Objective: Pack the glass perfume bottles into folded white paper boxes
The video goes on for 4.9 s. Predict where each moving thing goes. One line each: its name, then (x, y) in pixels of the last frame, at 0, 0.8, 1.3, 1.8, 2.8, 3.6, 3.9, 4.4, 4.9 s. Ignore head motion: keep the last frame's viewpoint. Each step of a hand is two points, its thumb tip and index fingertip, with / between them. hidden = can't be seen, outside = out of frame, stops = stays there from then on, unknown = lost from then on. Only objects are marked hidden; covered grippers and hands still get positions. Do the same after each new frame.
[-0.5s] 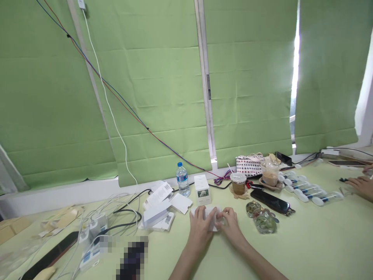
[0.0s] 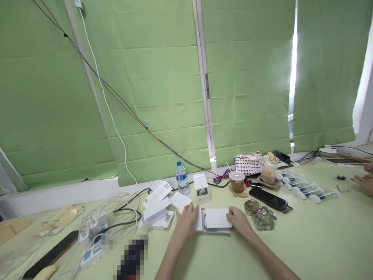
white outer perfume carton: (198, 219) (203, 211) (196, 211) (170, 198) (164, 205) stops
white outer perfume carton with green picture: (202, 190) (202, 190) (202, 190) (202, 190) (204, 245) (207, 223) (208, 226) (184, 233) (185, 214)
white folded inner paper box: (216, 220) (227, 217) stops
left hand: (193, 231)/(201, 209) (193, 202)/(206, 208) (195, 203)/(199, 207) (168, 193)/(164, 196) (209, 253)/(210, 220) (209, 237)/(201, 213) (203, 235)/(205, 216) (181, 250)/(184, 219) (179, 205)/(188, 206)
right hand: (230, 216)/(230, 219) (214, 218)/(212, 213) (212, 218)/(212, 218) (198, 215)/(196, 208) (213, 229)/(203, 221) (215, 218)/(212, 212) (212, 225)/(216, 228) (229, 230)/(232, 228) (199, 228)/(195, 214)

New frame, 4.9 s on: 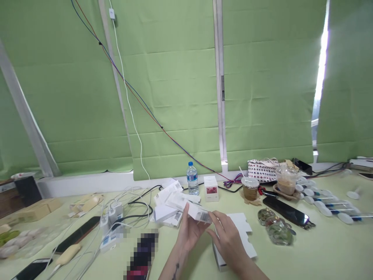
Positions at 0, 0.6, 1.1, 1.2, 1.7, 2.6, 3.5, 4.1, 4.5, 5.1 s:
white outer perfume carton with green picture: (197, 212) (183, 195) (174, 188) (175, 192) stops
white outer perfume carton with red picture: (211, 188) (211, 188) (209, 186) (208, 186) (214, 206) (217, 204) (232, 204) (205, 185) (178, 186) (179, 195)
white folded inner paper box: hidden hidden hidden hidden hidden hidden (237, 208) (231, 203) (227, 205) (188, 185)
left hand: (190, 203)/(199, 205) (179, 188)/(179, 190) (188, 194)/(185, 191) (192, 198)/(190, 193) (213, 221)/(212, 193) (218, 217)/(222, 195) (227, 196)/(238, 193) (206, 189)/(211, 177) (187, 181)/(172, 174) (177, 183)/(180, 181)
right hand: (210, 228)/(207, 213) (212, 227)/(207, 226) (208, 188)/(208, 183) (208, 188)/(208, 183) (217, 201)/(215, 198) (223, 202)/(217, 197) (240, 208)/(238, 205) (240, 207)/(238, 204) (237, 207)/(236, 208) (237, 210)/(234, 210)

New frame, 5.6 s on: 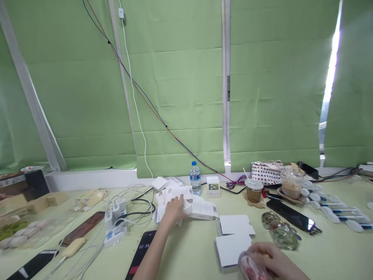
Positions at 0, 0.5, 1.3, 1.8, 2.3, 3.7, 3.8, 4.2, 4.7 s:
white outer perfume carton with red picture: (182, 202) (206, 204) (213, 216) (173, 182) stops
pink glass perfume bottle: (251, 266) (256, 273) (256, 275) (257, 276) outside (292, 250) (292, 248) (289, 243) (287, 241)
small yellow round cap: hidden hidden hidden (275, 277) hidden (314, 254) (311, 253) (308, 252) (305, 251)
left hand: (185, 220)/(183, 199) (210, 216)/(201, 193) (213, 229)/(209, 203) (203, 196)/(204, 182) outside (296, 259)/(282, 237) (297, 255)/(284, 232) (279, 243)/(264, 225) (237, 267)/(228, 241)
right hand: (249, 257)/(249, 261) (255, 258)/(258, 263) (219, 208)/(218, 196) (255, 242)/(254, 246) unknown

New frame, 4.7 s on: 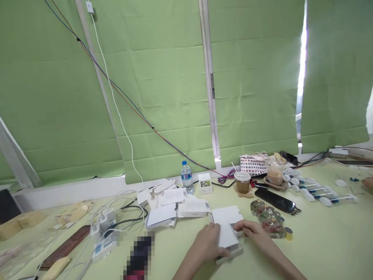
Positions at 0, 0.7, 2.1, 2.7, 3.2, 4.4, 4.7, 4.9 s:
white folded inner paper box: (228, 241) (227, 244) (226, 243) (233, 248) (233, 248) (236, 244) (223, 251) (190, 195)
green glass perfume bottle: hidden (224, 249) (226, 248) (242, 243) (244, 242) (276, 232) stops
small silver round cap: hidden hidden (239, 245) (257, 246) hidden (297, 235) stops
left hand: (230, 258)/(221, 235) (228, 256)/(224, 243) (234, 259)/(233, 239) (246, 246)/(250, 240) (254, 250)/(253, 235) (255, 232)/(259, 224) (212, 218)/(218, 224) (181, 190)/(189, 187)
right hand: (243, 228)/(235, 230) (237, 242)/(230, 247) (244, 247)/(241, 250) (261, 246)/(259, 253) (301, 249)/(299, 256) (300, 250)/(288, 235) (261, 246)/(248, 238) (249, 225)/(238, 221)

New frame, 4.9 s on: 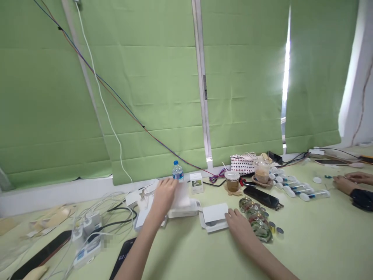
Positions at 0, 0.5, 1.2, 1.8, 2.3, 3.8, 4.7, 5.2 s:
white outer perfume carton with green picture: (196, 183) (196, 183) (196, 183) (196, 183) (196, 183) (196, 183) (196, 187) (207, 195)
white folded inner paper box: (215, 216) (214, 216) (216, 214) (216, 214) (216, 214) (186, 176) (191, 207) (188, 207)
green glass perfume bottle: hidden (213, 216) (208, 214) (218, 226) (270, 240) (270, 234) stops
small black round cap: hidden hidden (230, 219) (285, 236) (283, 233) (285, 236) stops
left hand: (171, 191)/(179, 188) (212, 224)/(214, 220) (214, 225)/(213, 206) (226, 235)/(218, 215) (276, 256)/(261, 232) (176, 184)/(180, 177) (193, 203)/(192, 196) (196, 222)/(199, 207)
right hand: (237, 223)/(227, 220) (222, 214)/(216, 212) (232, 222)/(227, 221) (284, 239)/(282, 233) (285, 238)/(282, 226) (227, 236)/(215, 231) (198, 186)/(199, 181) (209, 190)/(210, 184)

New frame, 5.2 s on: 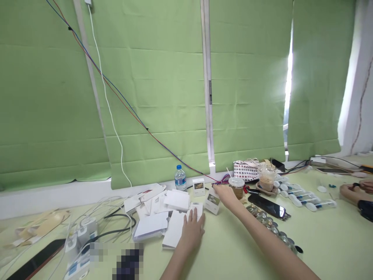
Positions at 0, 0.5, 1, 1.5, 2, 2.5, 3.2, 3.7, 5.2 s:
white outer perfume carton with green picture: (213, 201) (224, 220) (234, 243) (229, 243) (229, 255) (195, 200) (205, 205) (197, 207) (171, 259)
white folded inner paper box: hidden hidden hidden hidden (251, 259) (236, 261) (227, 264) (227, 264) (234, 246)
green glass perfume bottle: hidden hidden hidden hidden hidden (233, 264) (231, 272) (231, 272) (230, 253)
left hand: (201, 230)/(203, 213) (224, 244)/(220, 205) (230, 274)/(239, 227) (229, 267)/(239, 244) (219, 268)/(225, 249) (191, 212)/(190, 190) (197, 192)/(206, 198) (188, 190)/(200, 195) (227, 245)/(223, 225)
right hand: (215, 195)/(215, 190) (233, 222)/(232, 227) (247, 243)/(242, 247) (238, 235)/(234, 238) (246, 255)/(245, 259) (251, 261)/(246, 257) (214, 214)/(210, 205) (211, 229)/(204, 232) (246, 243)/(242, 251)

